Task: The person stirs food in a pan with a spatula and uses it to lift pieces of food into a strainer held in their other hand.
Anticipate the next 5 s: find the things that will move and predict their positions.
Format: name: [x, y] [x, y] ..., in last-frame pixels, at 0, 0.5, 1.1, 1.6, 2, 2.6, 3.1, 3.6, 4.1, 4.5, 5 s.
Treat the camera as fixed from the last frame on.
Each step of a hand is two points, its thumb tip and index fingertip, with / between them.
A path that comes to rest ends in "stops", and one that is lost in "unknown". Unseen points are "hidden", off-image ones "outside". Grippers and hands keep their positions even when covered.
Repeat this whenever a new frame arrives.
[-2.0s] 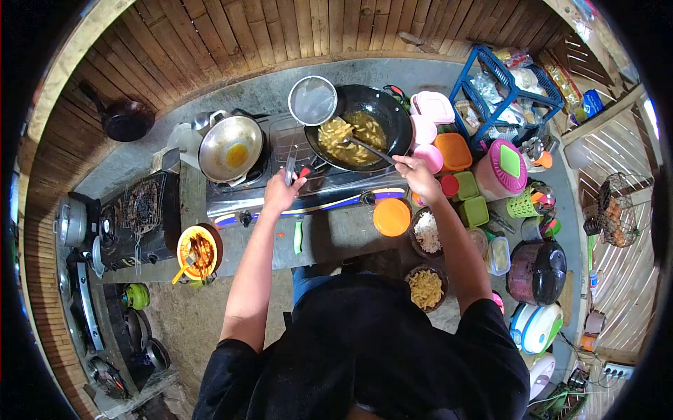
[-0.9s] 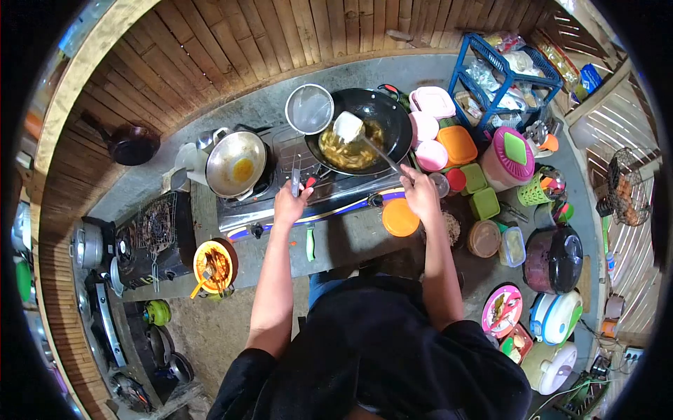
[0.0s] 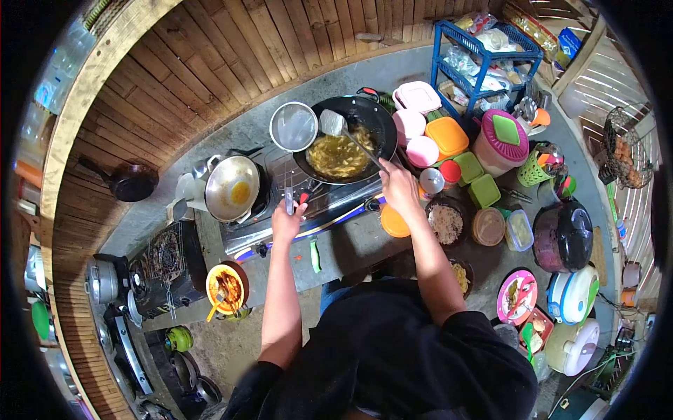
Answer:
metal spatula: [349, 135] [383, 140] [375, 124] [361, 148] [373, 116] [351, 136] [373, 134] [370, 131] [363, 157] [384, 129] [358, 164]
yellow fried food pieces: [339, 154] [348, 144] [346, 146] [344, 145] stops
right hand: [384, 170]/[384, 158] [408, 169]/[407, 160] [406, 160]/[405, 146] [396, 168]/[394, 158] [404, 146]/[402, 133] [388, 151]/[385, 145] [407, 153]/[405, 145] [408, 153]/[405, 144] [406, 164]/[401, 158] [419, 149]/[416, 140] [406, 164]/[400, 157]

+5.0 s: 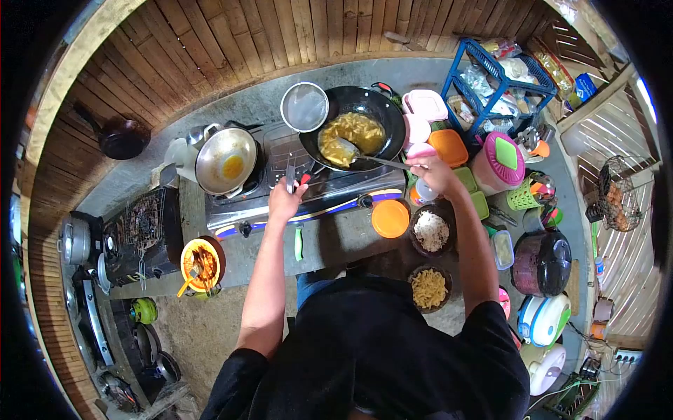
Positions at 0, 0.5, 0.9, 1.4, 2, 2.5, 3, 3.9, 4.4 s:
metal spatula: [365, 157] [394, 125] [366, 137] [400, 135] [376, 124] [370, 140] [390, 122] [368, 148] [393, 132]
right hand: [412, 167]/[406, 159] [419, 152]/[418, 141] [401, 156]/[399, 148] [433, 155]/[429, 145] [414, 154]/[413, 144] [403, 159]/[401, 150] [419, 156]/[417, 144] [417, 170]/[413, 158] [428, 161]/[428, 151]

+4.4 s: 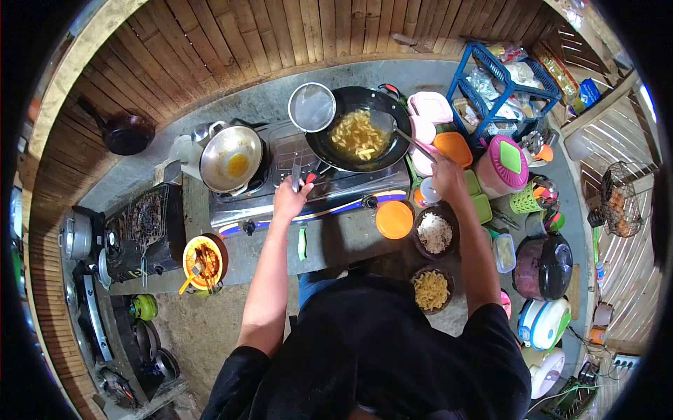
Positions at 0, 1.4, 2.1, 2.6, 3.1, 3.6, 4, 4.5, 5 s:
metal spatula: [400, 133] [382, 128] [373, 124] [377, 131] [400, 116] [374, 133] [403, 134] [381, 132] [383, 140]
right hand: [434, 163]/[434, 153] [429, 154]/[429, 151] [419, 151]/[418, 146] [412, 151]/[411, 146] [434, 148]/[430, 139] [418, 157]/[414, 149] [435, 158]/[435, 156] [424, 156]/[422, 150] [413, 156]/[411, 153]

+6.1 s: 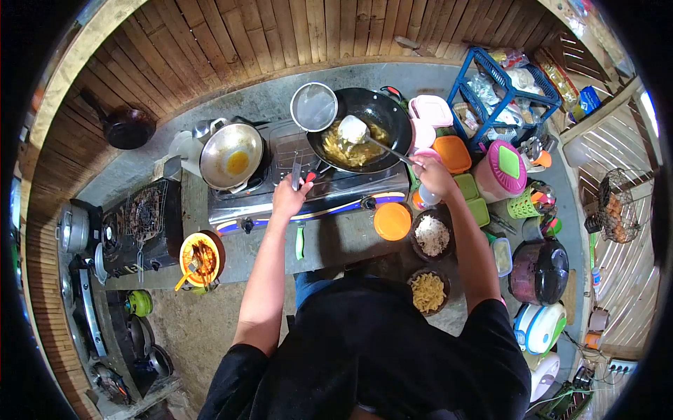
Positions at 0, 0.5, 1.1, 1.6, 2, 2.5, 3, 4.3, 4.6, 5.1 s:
metal spatula: [372, 141] [394, 128] [384, 123] [367, 138] [387, 128] [376, 155] [387, 136] [379, 134] [374, 130] [396, 145]
yellow fried food pieces: [352, 148] [357, 138] [354, 140] [356, 138] [355, 142] [356, 140] [357, 142] [359, 136] [352, 144] [360, 138]
right hand: [413, 165]/[411, 157] [420, 155]/[419, 149] [417, 152]/[416, 147] [397, 152]/[397, 148] [419, 158]/[416, 148] [413, 170]/[410, 164] [421, 166]/[419, 157] [405, 151]/[404, 148] [406, 154]/[405, 148] [422, 162]/[422, 159]

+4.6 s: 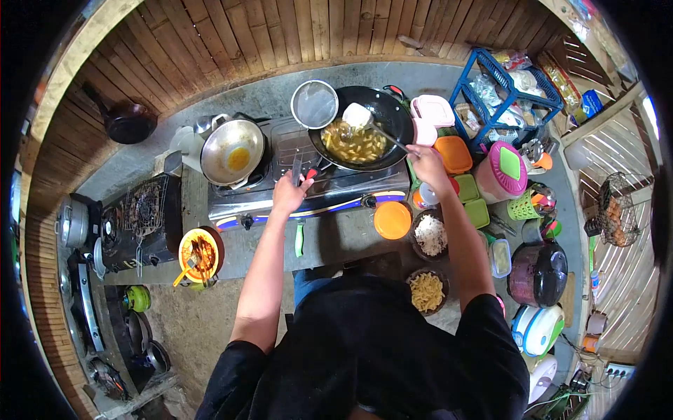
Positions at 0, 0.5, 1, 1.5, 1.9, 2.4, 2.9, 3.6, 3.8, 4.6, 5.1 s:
metal spatula: [375, 128] [397, 143] [392, 126] [386, 146] [399, 116] [373, 130] [390, 134] [395, 118] [382, 125] [406, 126] [369, 158]
right hand: [408, 153]/[406, 147] [424, 162]/[423, 158] [424, 157]/[423, 148] [418, 162]/[416, 158] [425, 148]/[425, 138] [410, 153]/[407, 145] [418, 155]/[416, 147] [421, 147]/[419, 138] [409, 148]/[407, 139] [434, 159]/[432, 146] [408, 173]/[404, 167]

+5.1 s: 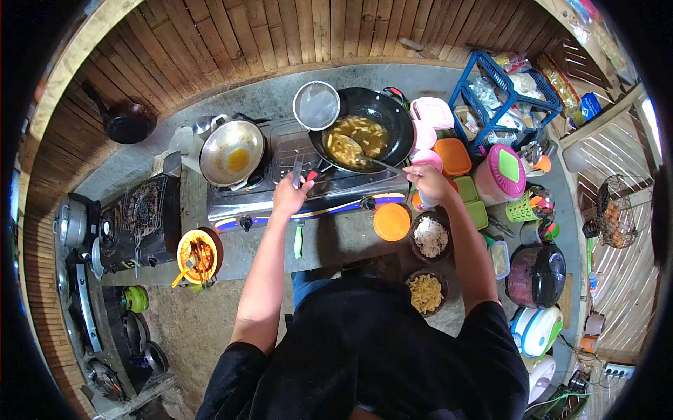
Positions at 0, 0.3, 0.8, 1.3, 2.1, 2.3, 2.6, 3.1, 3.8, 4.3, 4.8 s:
metal spatula: [369, 160] [364, 151] [398, 122] [363, 139] [381, 152] [376, 137] [406, 122] [378, 143] [375, 136] [395, 122] [377, 146]
right hand: [408, 175]/[404, 169] [409, 171]/[404, 164] [425, 153]/[422, 145] [401, 162]/[398, 154] [422, 164]/[419, 159] [420, 160]/[417, 153] [432, 152]/[432, 143] [415, 164]/[412, 157] [405, 150]/[403, 145] [429, 154]/[426, 143] [412, 165]/[409, 159]

